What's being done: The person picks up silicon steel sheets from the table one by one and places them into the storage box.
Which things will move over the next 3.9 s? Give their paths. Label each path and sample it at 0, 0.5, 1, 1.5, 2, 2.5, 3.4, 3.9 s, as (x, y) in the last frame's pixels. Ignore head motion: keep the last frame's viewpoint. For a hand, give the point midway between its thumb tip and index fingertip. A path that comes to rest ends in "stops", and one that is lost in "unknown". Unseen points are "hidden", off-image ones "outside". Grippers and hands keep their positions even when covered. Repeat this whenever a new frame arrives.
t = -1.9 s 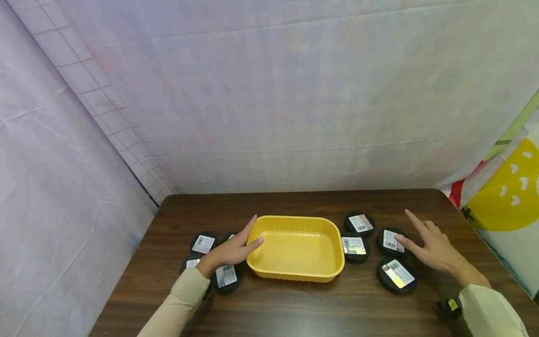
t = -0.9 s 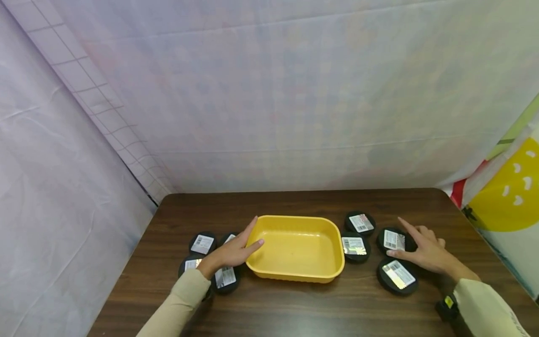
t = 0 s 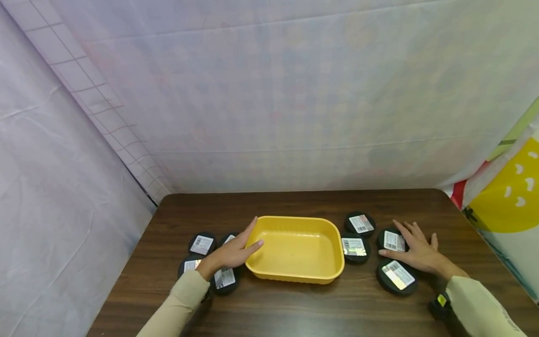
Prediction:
black round disc with barcode label: (392, 242) (392, 242) (396, 242) (396, 241) (395, 234) (396, 231) (388, 228) (384, 226)
right hand: (393, 233) (395, 235) (394, 240) (396, 238) (395, 231) (393, 226) (386, 221) (382, 219)

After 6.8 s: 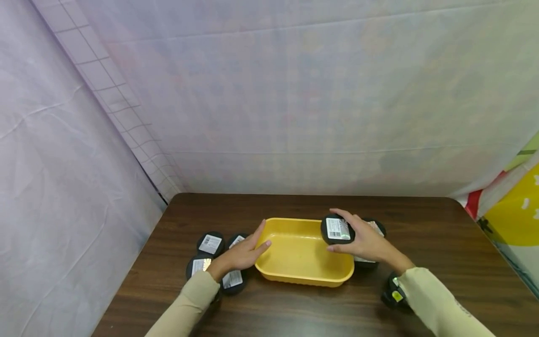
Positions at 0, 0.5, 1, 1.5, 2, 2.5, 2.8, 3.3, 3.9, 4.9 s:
black round disc with barcode label: (338, 229) (326, 236) (320, 244) (318, 249) (316, 253) (315, 255) (315, 255) (315, 256) (316, 258) (318, 260)
right hand: (335, 226) (324, 233) (320, 241) (318, 245) (318, 250) (318, 253) (318, 253) (319, 254) (319, 255) (325, 240)

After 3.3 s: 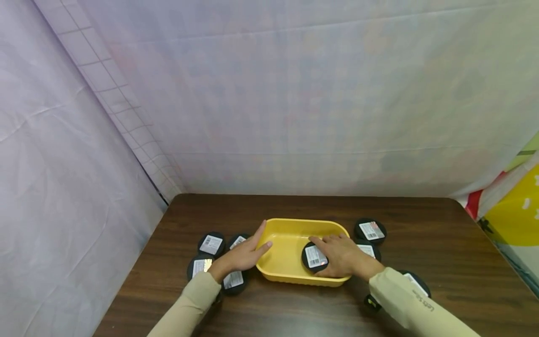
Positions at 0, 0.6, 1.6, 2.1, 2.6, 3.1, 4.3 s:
right hand: (319, 254) (320, 255) (326, 240) (350, 234) (363, 235) (374, 239) (405, 264)

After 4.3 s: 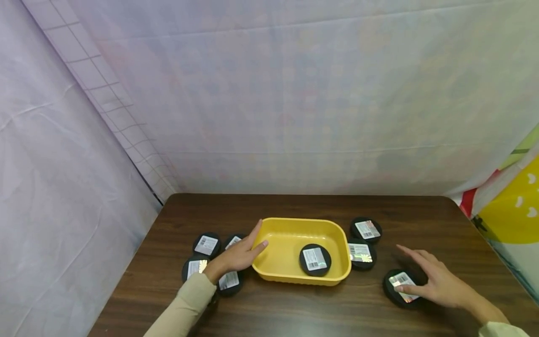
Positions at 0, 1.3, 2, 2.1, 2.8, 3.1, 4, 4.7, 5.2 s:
black round disc with barcode label: (403, 287) (403, 287) (402, 286) (402, 285) (400, 277) (399, 272) (395, 264) (387, 255) (380, 250)
right hand: (401, 263) (398, 282) (396, 282) (397, 282) (396, 274) (396, 270) (391, 263) (382, 251) (374, 244)

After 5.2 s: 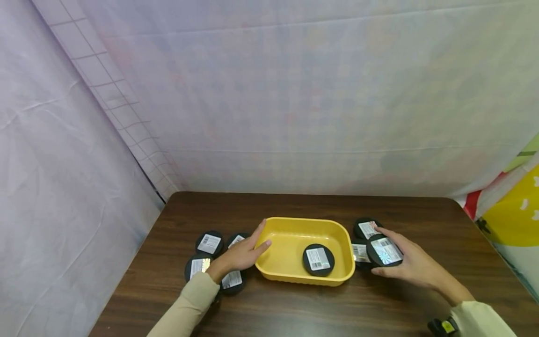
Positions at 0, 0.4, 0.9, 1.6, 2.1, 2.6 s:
black round disc with barcode label: (385, 251) (378, 246) (372, 240) (364, 235) (357, 232) (347, 230)
right hand: (378, 245) (372, 241) (365, 236) (358, 231) (352, 228) (342, 226)

